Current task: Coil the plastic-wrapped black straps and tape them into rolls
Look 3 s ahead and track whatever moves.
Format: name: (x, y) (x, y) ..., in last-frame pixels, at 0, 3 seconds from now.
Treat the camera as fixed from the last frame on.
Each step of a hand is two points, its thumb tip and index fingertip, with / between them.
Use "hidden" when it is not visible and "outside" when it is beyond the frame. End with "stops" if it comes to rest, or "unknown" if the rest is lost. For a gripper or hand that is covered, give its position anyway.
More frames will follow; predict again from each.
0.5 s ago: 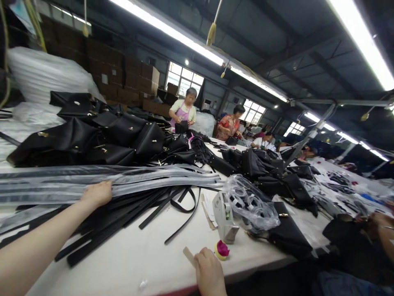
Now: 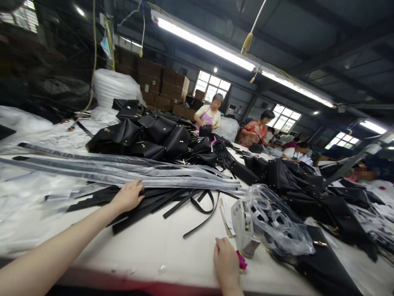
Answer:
left hand: (141, 195)/(143, 191) outside
right hand: (220, 247)/(214, 243) (313, 276)/(298, 273)

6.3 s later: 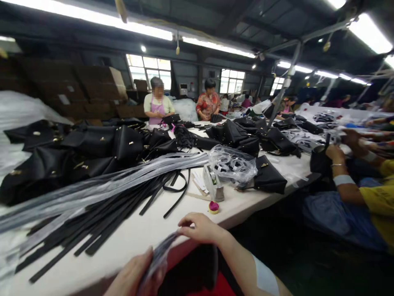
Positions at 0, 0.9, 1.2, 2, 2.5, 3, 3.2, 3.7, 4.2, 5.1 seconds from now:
plastic-wrapped black strap: (161, 253) (162, 258) (144, 243) (164, 249) (164, 287) (168, 295) outside outside outside outside
tan and white paper strip: (198, 197) (198, 197) (198, 197) (198, 197) (198, 197) (191, 196) (191, 196) (164, 248) (167, 259) (171, 277)
left hand: (150, 244)/(159, 281) (156, 246)/(164, 278) (129, 227)/(142, 241) (164, 245)/(165, 269) (159, 254)/(167, 265) (161, 275)/(172, 279) (157, 278)/(170, 281) (162, 273)/(172, 275) (167, 270)/(176, 278) (175, 283)/(178, 288)
right hand: (177, 233)/(177, 232) (179, 236)/(183, 242) (173, 248)/(176, 249) (180, 216)/(172, 220) (164, 270)/(170, 267) (196, 196)/(195, 196) (200, 193)/(198, 196) (180, 248)/(181, 257) (172, 292)/(179, 289) (172, 264)/(179, 281)

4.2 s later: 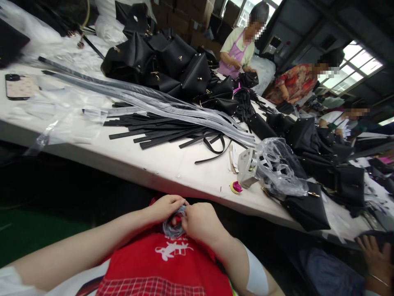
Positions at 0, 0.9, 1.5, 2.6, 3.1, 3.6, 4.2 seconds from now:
plastic-wrapped black strap: (175, 224) (177, 227) (178, 225) (189, 211) hidden hidden (188, 200)
tan and white paper strip: (199, 199) (196, 210) (195, 210) (200, 209) hidden hidden (196, 200)
piece of clear tape: hidden hidden hidden hidden (253, 174) (250, 182) (197, 203)
left hand: (187, 201)/(187, 209) (191, 214)/(189, 218) (191, 211)/(186, 216) (192, 207)/(190, 206) unknown
right hand: (184, 216)/(188, 217) (189, 199)/(188, 212) (194, 205)/(191, 214) (248, 184)/(245, 179) (258, 174)/(254, 177) (254, 182)/(251, 186) (199, 204)/(200, 208)

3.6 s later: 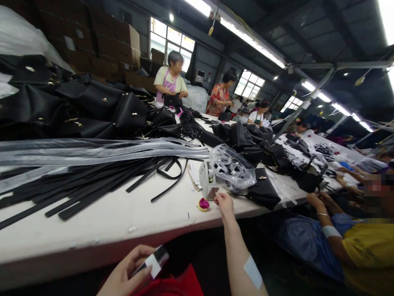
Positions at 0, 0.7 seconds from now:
piece of clear tape: (213, 193) (156, 255)
right hand: (216, 192)/(216, 197) (155, 255)/(163, 258)

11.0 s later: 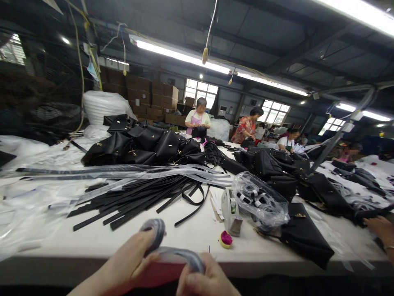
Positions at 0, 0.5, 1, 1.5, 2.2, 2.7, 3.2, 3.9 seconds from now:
plastic-wrapped black strap: (157, 238) (155, 241) (167, 253) (154, 291) outside hidden hidden outside
tan and white paper strip: hidden hidden hidden hidden hidden hidden (209, 192) outside
left hand: (159, 258)/(159, 245) (149, 219)/(154, 242) (173, 259)/(170, 272) (161, 256)/outside (158, 292)/outside unknown
right hand: (177, 285)/outside (175, 267)/(175, 265) (180, 258)/(165, 279) (169, 277)/(163, 278) (178, 263)/(180, 274) (210, 204)/(214, 201) (212, 199)/(211, 200) outside

